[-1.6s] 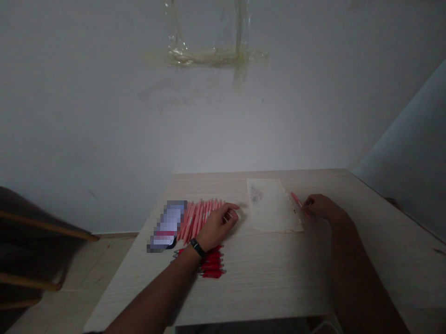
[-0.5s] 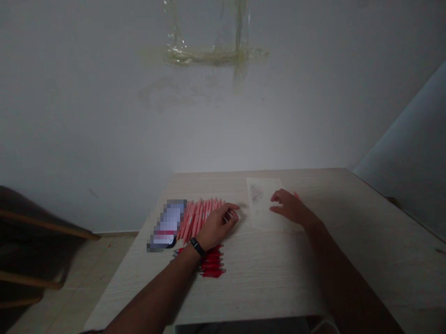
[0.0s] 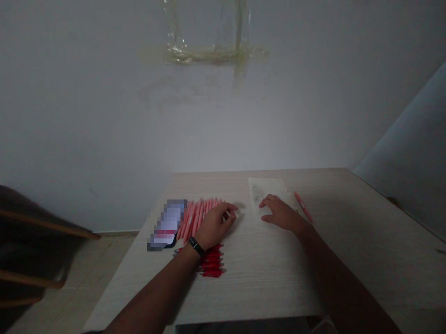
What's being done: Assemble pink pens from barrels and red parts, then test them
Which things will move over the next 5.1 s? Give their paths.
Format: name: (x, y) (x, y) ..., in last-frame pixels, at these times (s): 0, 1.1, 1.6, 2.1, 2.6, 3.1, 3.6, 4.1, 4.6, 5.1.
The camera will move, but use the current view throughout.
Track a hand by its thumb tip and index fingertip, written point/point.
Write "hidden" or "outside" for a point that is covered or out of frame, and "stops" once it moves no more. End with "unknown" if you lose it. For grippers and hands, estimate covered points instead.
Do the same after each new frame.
white paper sheet: (273, 193) (273, 193) (274, 200) (270, 202) (267, 204) (269, 200) stops
pink pen barrel: hidden (225, 209) (234, 212) (236, 210) (231, 205) (231, 204) (230, 204) (230, 203) (231, 205) (236, 210)
left hand: (235, 216)/(237, 210) (225, 215)/(223, 218) (230, 221)/(232, 217) (229, 216)/(231, 208) (226, 212)/(231, 206) (225, 212)/(231, 207) (225, 211)/(230, 207) (225, 211)/(230, 207) (226, 212)/(231, 209) (230, 215)/(236, 212)
right hand: (265, 218)/(261, 210) (251, 220)/(250, 218) (252, 223)/(249, 220) (251, 228)/(246, 224) (246, 231)/(242, 226) (298, 199)/(300, 199) (295, 202)/(294, 204) (292, 200)/(292, 200) (255, 221)/(251, 215) (246, 213)/(245, 213)

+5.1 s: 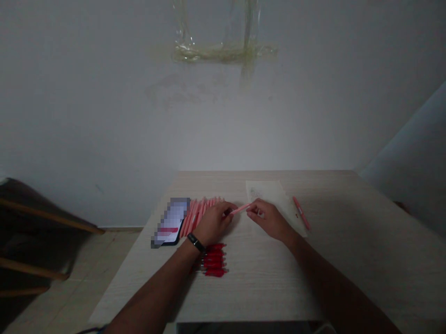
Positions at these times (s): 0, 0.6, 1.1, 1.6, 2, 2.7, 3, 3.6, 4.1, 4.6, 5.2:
pink pen barrel: (239, 210) (229, 206) (226, 208) (238, 211) (237, 213) (235, 215) (235, 215) (236, 213) (236, 214) (235, 216) (234, 217)

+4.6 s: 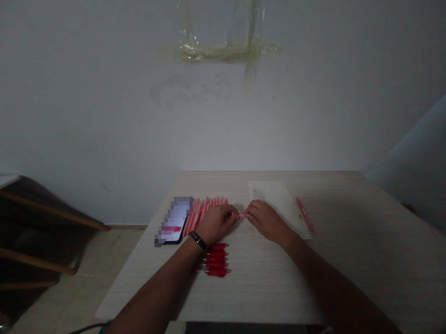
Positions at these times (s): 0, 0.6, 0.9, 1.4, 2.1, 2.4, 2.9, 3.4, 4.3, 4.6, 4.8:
pink pen barrel: (238, 216) (236, 218) (236, 217) (237, 217) (236, 218) (235, 217) (233, 215) (231, 213) (246, 223) (247, 225) (243, 225)
white pen refill: hidden hidden hidden hidden hidden hidden (240, 217) (242, 213) (248, 206) stops
pink pen grip section: hidden hidden hidden hidden hidden (247, 219) (247, 218) (253, 215) (259, 211) stops
left hand: (240, 217)/(238, 218) (240, 219)/(238, 219) (237, 219)/(236, 219) (237, 220)/(237, 219) (238, 219)/(238, 221) (239, 219)/(238, 218) (239, 217)/(238, 218) (235, 214)/(234, 215) (243, 226)/(249, 224) (245, 227)/(250, 226) (241, 221)/(246, 217)
right hand: (245, 216)/(245, 218) (244, 218)/(245, 220) (245, 219)/(244, 217) (245, 219)/(243, 218) (245, 220)/(244, 219) (244, 220)/(244, 221) (247, 220)/(242, 220) (252, 217)/(248, 217) (259, 212)/(254, 210) stops

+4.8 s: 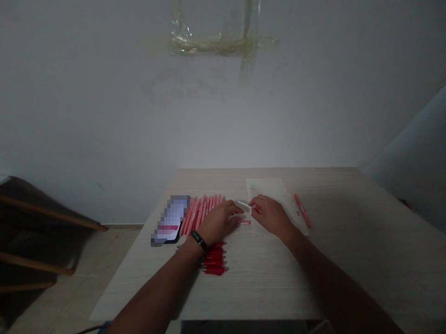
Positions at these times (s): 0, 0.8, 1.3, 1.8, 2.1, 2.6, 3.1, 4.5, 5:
white pen refill: (245, 204) (239, 216) (237, 217) (238, 213) (239, 211) (239, 210) (239, 210) (242, 219) (238, 219)
pink pen grip section: (256, 209) (246, 214) (243, 216) (248, 211) (254, 207) (256, 205) (257, 205) (257, 207) (248, 211)
left hand: (238, 218)/(244, 215) (233, 218)/(237, 218) (236, 218)/(237, 218) (233, 215)/(233, 217) (231, 214)/(232, 216) (231, 213)/(231, 214) (229, 215)/(232, 213) (234, 217)/(237, 220) (230, 213)/(234, 214)
right hand: (256, 209)/(251, 209) (246, 216)/(244, 216) (244, 218)/(242, 218) (249, 213)/(246, 213) (255, 209)/(252, 209) (254, 207)/(252, 208) (256, 207)/(256, 209) (256, 209)/(256, 210) (248, 212)/(248, 214)

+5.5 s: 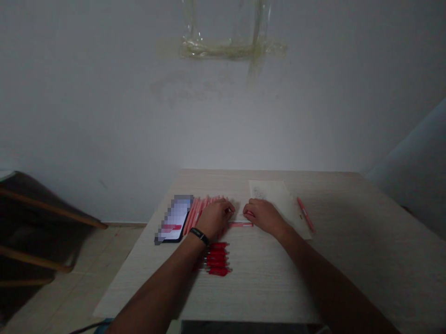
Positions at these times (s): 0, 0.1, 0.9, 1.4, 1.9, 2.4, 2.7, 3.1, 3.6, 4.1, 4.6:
left hand: (230, 212)/(234, 215) (230, 213)/(233, 215) (232, 214)/(234, 215) (237, 213)/(239, 212) (234, 210)/(234, 212) (234, 210)/(235, 207) (234, 211)/(235, 209) (234, 214)/(236, 213) (239, 223)/(240, 218) (242, 228)/(243, 226) (241, 229)/(243, 226)
right hand: (246, 214)/(247, 216) (247, 215)/(247, 217) (248, 215)/(248, 217) (248, 215)/(238, 207) (250, 211)/(251, 210) (248, 211)/(250, 210) (249, 212)/(249, 211) (252, 217)/(253, 217) (250, 227)/(251, 226) (247, 228)/(248, 226) (251, 226)/(252, 225)

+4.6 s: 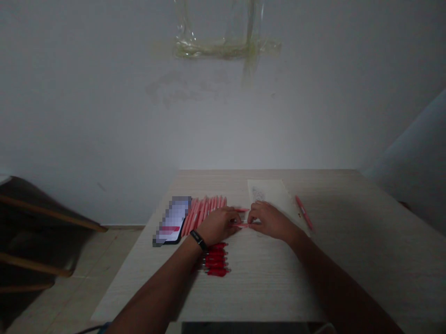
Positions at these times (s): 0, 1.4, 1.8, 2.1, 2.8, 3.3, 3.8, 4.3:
right hand: (250, 226)/(250, 225) (257, 210)/(258, 212) (256, 214)/(256, 215) (254, 215)/(254, 215) (252, 214)/(253, 215) (256, 212)/(257, 214) (248, 230)/(249, 229) (257, 218)/(257, 218)

